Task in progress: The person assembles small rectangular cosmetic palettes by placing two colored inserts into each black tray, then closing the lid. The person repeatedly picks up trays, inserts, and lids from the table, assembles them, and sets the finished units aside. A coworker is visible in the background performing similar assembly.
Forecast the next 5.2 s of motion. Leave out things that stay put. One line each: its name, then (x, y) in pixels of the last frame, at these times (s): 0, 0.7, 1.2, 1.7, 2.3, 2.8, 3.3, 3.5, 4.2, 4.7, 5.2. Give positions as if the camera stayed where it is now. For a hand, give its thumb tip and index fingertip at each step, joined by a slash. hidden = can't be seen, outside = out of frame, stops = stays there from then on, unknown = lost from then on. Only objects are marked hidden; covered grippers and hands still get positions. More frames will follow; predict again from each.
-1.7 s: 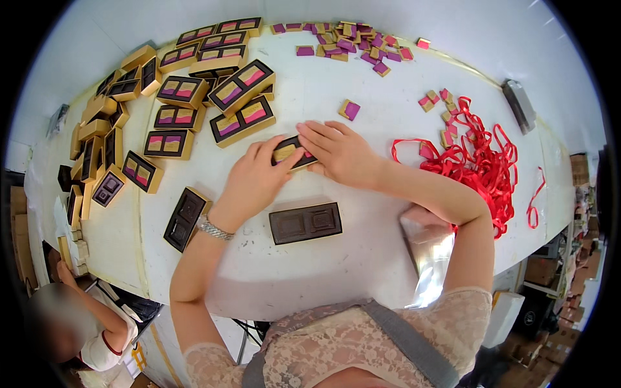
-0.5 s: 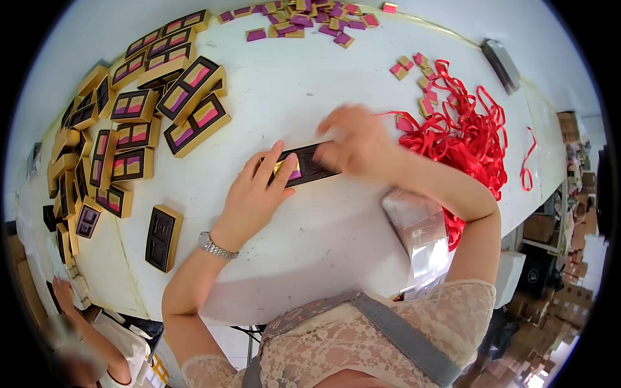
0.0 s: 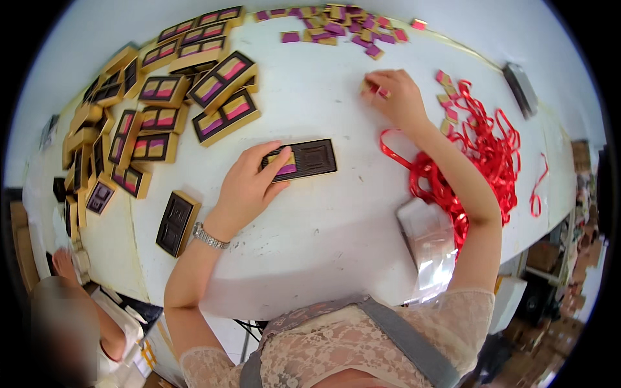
gold box with black tray: (299, 160) (297, 164) (202, 104) stops
gold box with black tray: (178, 223) (178, 223) (269, 182) (302, 164) (295, 166) (295, 164) (303, 161) (294, 162) (179, 81) (182, 76) (182, 76)
gold box with black tray: (100, 195) (100, 195) (100, 195) (100, 195) (100, 195) (100, 195) (100, 195) (100, 195) (122, 212) (239, 234) (288, 231)
purple and gold insert: (281, 163) (279, 169) (186, 104) stops
pink and gold insert: (375, 89) (307, 163) (213, 100) stops
purple and gold insert: (374, 52) (374, 52) (374, 52) (366, 52) (296, 160) (284, 167) (288, 166) (284, 165) (213, 105) (170, 69) (170, 69)
pink and gold insert: hidden (366, 92) (366, 92) (366, 92) (366, 92) (366, 92) (333, 136) (301, 158) (229, 98) (191, 69) (191, 69)
left hand: (283, 185)/(287, 151) (252, 199)/(248, 158) (255, 210)/(252, 170) (284, 188)/(297, 154) (293, 190)/(273, 139) (294, 189)/(274, 138) (290, 187)/(300, 159) (289, 187)/(296, 160) (120, 216)/(110, 215) (238, 246)/(229, 217) (291, 221)/(285, 188)
right hand: (363, 95)/(368, 87) (329, 179)/(317, 160) (247, 103)/(241, 90) (363, 64)/(364, 60) (304, 157)/(284, 152) (298, 172)/(282, 162) (345, 139)/(336, 127) (329, 172)/(314, 157) (206, 94)/(198, 74) (333, 35)/(334, 20) (369, 108)/(349, 101)

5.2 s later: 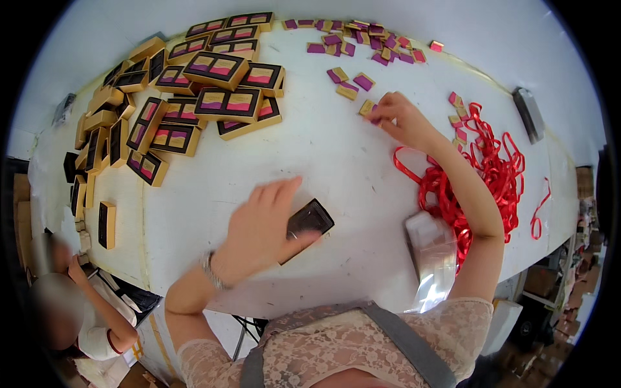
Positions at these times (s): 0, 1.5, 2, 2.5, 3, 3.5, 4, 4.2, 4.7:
gold box with black tray: (300, 231) (332, 190) (332, 190) (327, 188) (313, 198) (209, 47) stops
gold box with black tray: (107, 225) (107, 225) (107, 225) (107, 225) (107, 225) (239, 208) (316, 180) (318, 181) (303, 174)
pink and gold insert: hidden (336, 178) (319, 188) (316, 190) (301, 195) hidden hidden hidden hidden
purple and gold insert: (370, 111) (389, 136) (391, 137) (339, 192) (321, 197) hidden hidden hidden hidden
purple and gold insert: (346, 90) (346, 90) (346, 90) (346, 90) (346, 90) (350, 102) (353, 114) (355, 120) (295, 171)
left hand: (302, 223)/(300, 190) (318, 211)/(309, 176) (313, 214)/(328, 187) (308, 211)/(319, 185) (125, 196)/(104, 193) (237, 228)/(231, 194) (303, 202)/(311, 166) (304, 202)/(313, 167) (297, 198)/(284, 148)
right hand: (382, 123)/(365, 115) (353, 170)/(343, 157) (384, 148)/(386, 132) (364, 203)/(350, 190) (332, 210)/(331, 190) (286, 80)/(288, 66) (348, 118)/(351, 112) (361, 126)/(350, 115) (311, 182)/(304, 165)

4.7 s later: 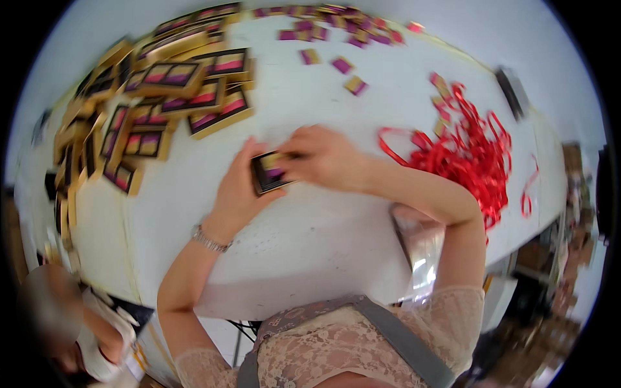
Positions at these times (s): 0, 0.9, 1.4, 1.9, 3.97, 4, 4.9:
gold box with black tray: (283, 168) (296, 170) (295, 167) (294, 171) (294, 174) (294, 175) hidden
pink and gold insert: hidden (396, 104) (324, 150) hidden (301, 167) (300, 167) hidden
bunch of red ribbon loops: hidden hidden hidden hidden (418, 63) (418, 63) (481, 74)
large tangle of red ribbons: (469, 157) (469, 157) (469, 157) (469, 157) (469, 187) (472, 188) (471, 171)
left hand: (279, 193)/(261, 143) (279, 193)/(287, 167) (282, 192)/(288, 164) (279, 190)/(284, 163) (284, 195)/(300, 170) (284, 195)/(301, 170) unknown
right hand: (292, 176)/(283, 158) (409, 99)/(409, 90) (323, 155)/(331, 140) (307, 183)/(300, 168) (478, 184)/(489, 184) (481, 184)/(491, 183) (483, 80)/(481, 77)

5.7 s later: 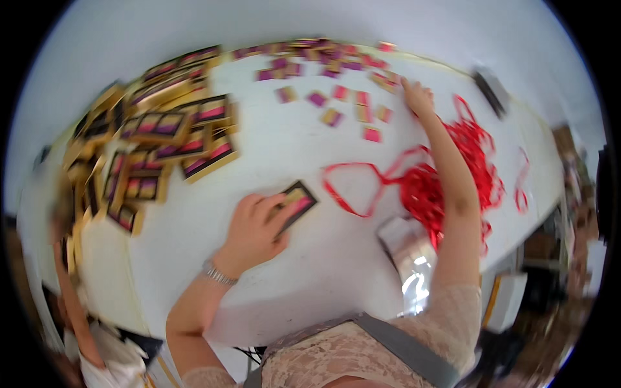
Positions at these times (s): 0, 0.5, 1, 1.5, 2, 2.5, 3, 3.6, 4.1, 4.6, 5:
gold box with black tray: (288, 208) (211, 185) (190, 151) (171, 115) stops
gold box with black tray: hidden hidden hidden (289, 202) (286, 192) (295, 190) (273, 179) (268, 171) (273, 173) (232, 184) (201, 218)
gold box with black tray: hidden hidden hidden (116, 283) (116, 283) (116, 283) (116, 283) (116, 283) (116, 283) (132, 285) (279, 213)
pink and gold insert: (297, 200) (230, 170) (204, 143) (180, 116) (180, 116) (180, 116) hidden hidden hidden hidden hidden
purple and gold insert: (332, 117) (332, 117) (331, 125) (330, 134) (276, 192) (281, 196) (261, 188) (256, 181) (251, 184) (208, 193) hidden
pink and gold insert: hidden hidden hidden hidden (354, 118) (354, 119) (331, 192) (330, 195) (273, 172) (235, 186) hidden
left hand: (283, 231)/(297, 208) (207, 208)/(208, 179) (95, 189)/(78, 182) (267, 226)/(283, 188) (284, 218)/(268, 163) (282, 214)/(289, 186) (265, 205)/(266, 174) (262, 199)/(260, 169) (260, 203)/(262, 176) (155, 294)/(126, 272) (271, 232)/(279, 199)
right hand: (402, 91)/(408, 82) (372, 75)/(374, 70) (362, 83)/(363, 76) (341, 140)/(335, 125) (292, 201)/(279, 178) (348, 117)/(352, 109) (342, 180)/(319, 181) (346, 196)/(331, 198) (302, 182)/(288, 173) (253, 198)/(242, 184) (273, 155)/(267, 138)

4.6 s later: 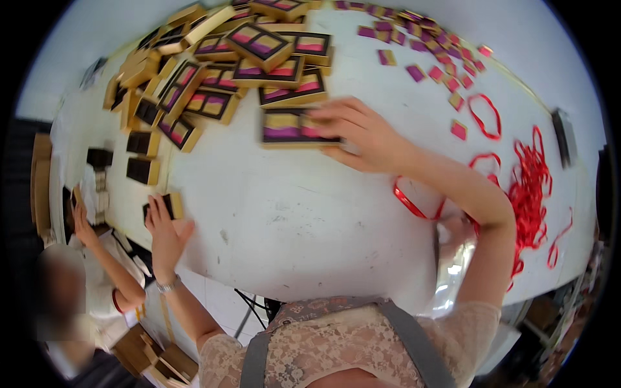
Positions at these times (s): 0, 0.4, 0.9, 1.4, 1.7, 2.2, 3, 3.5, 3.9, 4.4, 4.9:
gold box with black tray: (302, 128) (259, 154) (259, 154) (259, 154) (259, 154) (259, 154) (259, 154) (259, 154) (259, 154) (234, 22) (216, 31)
gold box with black tray: (163, 209) (348, 168) (370, 155) (371, 152) (363, 154) (362, 152) (356, 137) (228, 33) hidden hidden hidden
gold box with black tray: (148, 112) (148, 112) (148, 112) (148, 112) (148, 112) (148, 112) (148, 112) (143, 122) (227, 211) (308, 191) (382, 149)
gold box with black tray: (143, 143) (143, 143) (143, 143) (143, 143) (143, 143) (143, 143) (143, 143) (151, 156) stops
pink and gold insert: (459, 129) (459, 129) (392, 122) (384, 125) (358, 145) (352, 144) (343, 142) hidden hidden hidden hidden
purple and gold insert: (387, 57) (387, 57) (387, 57) (387, 57) (387, 57) (387, 57) (372, 135) hidden hidden hidden hidden
left hand: (184, 222)/(160, 195) (330, 188)/(350, 155) (353, 176)/(358, 121) (354, 177)/(361, 123) (358, 178)/(345, 110) (351, 172)/(358, 136) (346, 165)/(348, 124) (165, 122)/(147, 110) (251, 228)/(203, 181) (297, 215)/(287, 164) (355, 172)/(369, 133)
right hand: (323, 146)/(317, 128) (354, 110)/(352, 91) (394, 135)/(386, 114) (393, 135)/(381, 125) (359, 155)/(346, 139) (366, 155)/(370, 144) (383, 158)/(371, 137) (267, 29)/(266, 7) (338, 133)/(315, 117) (260, 9)/(263, 42) (406, 83)/(406, 73)

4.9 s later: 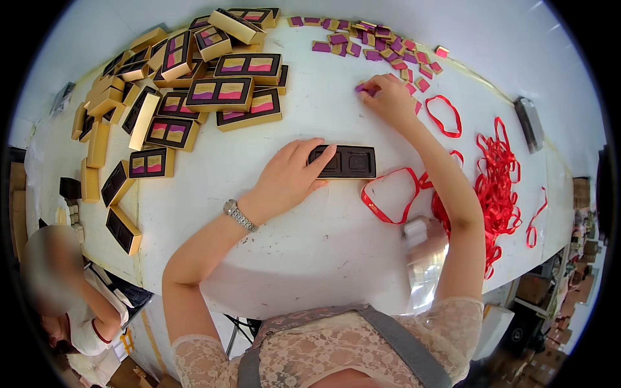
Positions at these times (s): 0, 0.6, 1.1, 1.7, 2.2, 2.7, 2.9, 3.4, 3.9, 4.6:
gold box with black tray: (342, 162) (314, 135) (319, 157) (321, 152) (325, 150) (321, 152) (318, 153) (225, 62) stops
gold box with black tray: (123, 230) (123, 230) (123, 230) (123, 230) (123, 230) (123, 230) (123, 230) (271, 207) (316, 160) (312, 156)
purple and gold insert: (365, 89) (326, 208) (311, 155) (308, 153) (309, 151) (309, 153) (306, 151) (211, 60) stops
pink and gold insert: (410, 105) (410, 105) (410, 105) (410, 105) (377, 121) (336, 151) (334, 152) (239, 56) stops
pink and gold insert: hidden hidden hidden hidden hidden hidden hidden hidden (330, 134) (308, 157)
left hand: (318, 187)/(328, 148) (304, 161)/(295, 116) (311, 175)/(302, 114) (305, 174)/(318, 140) (305, 173)/(317, 141) (301, 175)/(311, 143) (177, 188)/(152, 162) (262, 230)/(274, 197) (306, 187)/(295, 124) (306, 184)/(309, 142)
right hand: (362, 94)/(362, 85) (338, 206)/(322, 201) (317, 162)/(310, 156) (331, 154)/(324, 139) (371, 124)/(378, 111) (350, 165)/(336, 147) (340, 167)/(327, 144) (361, 74)/(366, 68) (333, 137)/(318, 122) (319, 129)/(315, 127)

